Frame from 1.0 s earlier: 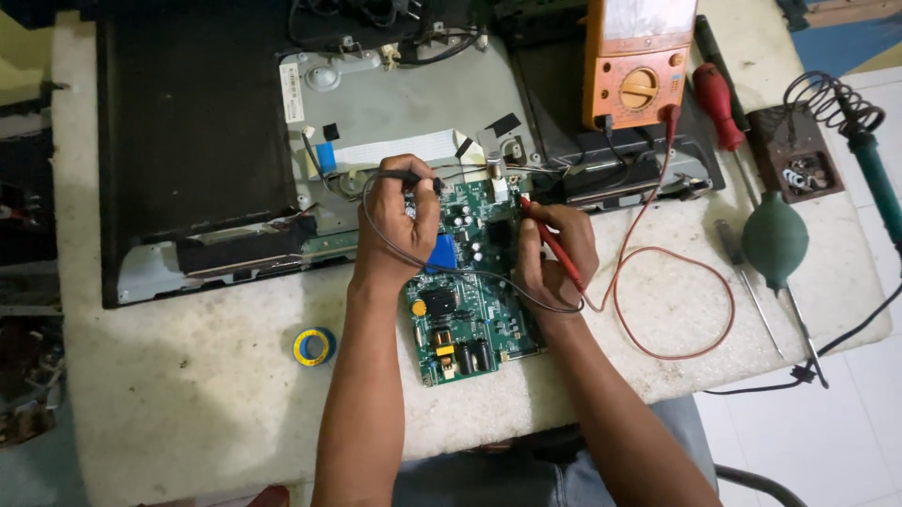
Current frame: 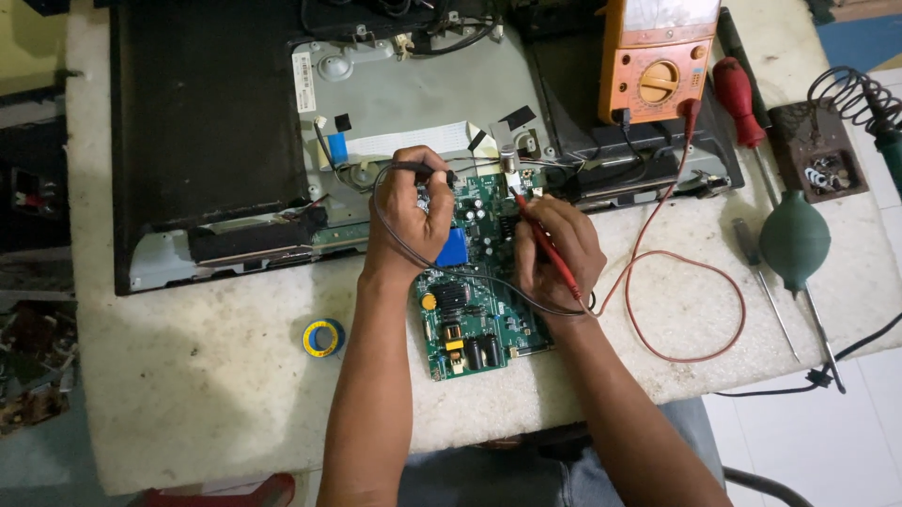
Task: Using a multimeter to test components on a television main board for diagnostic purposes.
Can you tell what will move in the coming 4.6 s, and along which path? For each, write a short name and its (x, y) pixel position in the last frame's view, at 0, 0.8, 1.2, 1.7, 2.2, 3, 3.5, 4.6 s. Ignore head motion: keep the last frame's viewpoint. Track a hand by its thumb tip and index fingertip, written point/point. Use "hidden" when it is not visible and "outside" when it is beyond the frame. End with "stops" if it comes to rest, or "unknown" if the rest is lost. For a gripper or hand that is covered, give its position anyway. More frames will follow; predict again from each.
red multimeter probe: (548, 246) (545, 248) (546, 255) (544, 251) (546, 252) (560, 256) (567, 255) (565, 247)
right hand: (521, 223)/(527, 213) (513, 226)/(517, 212) (512, 231)/(518, 217) (512, 231)/(518, 216) (515, 232)/(520, 219) (530, 231)/(530, 220) (539, 224)/(540, 221) (541, 218)/(542, 213)

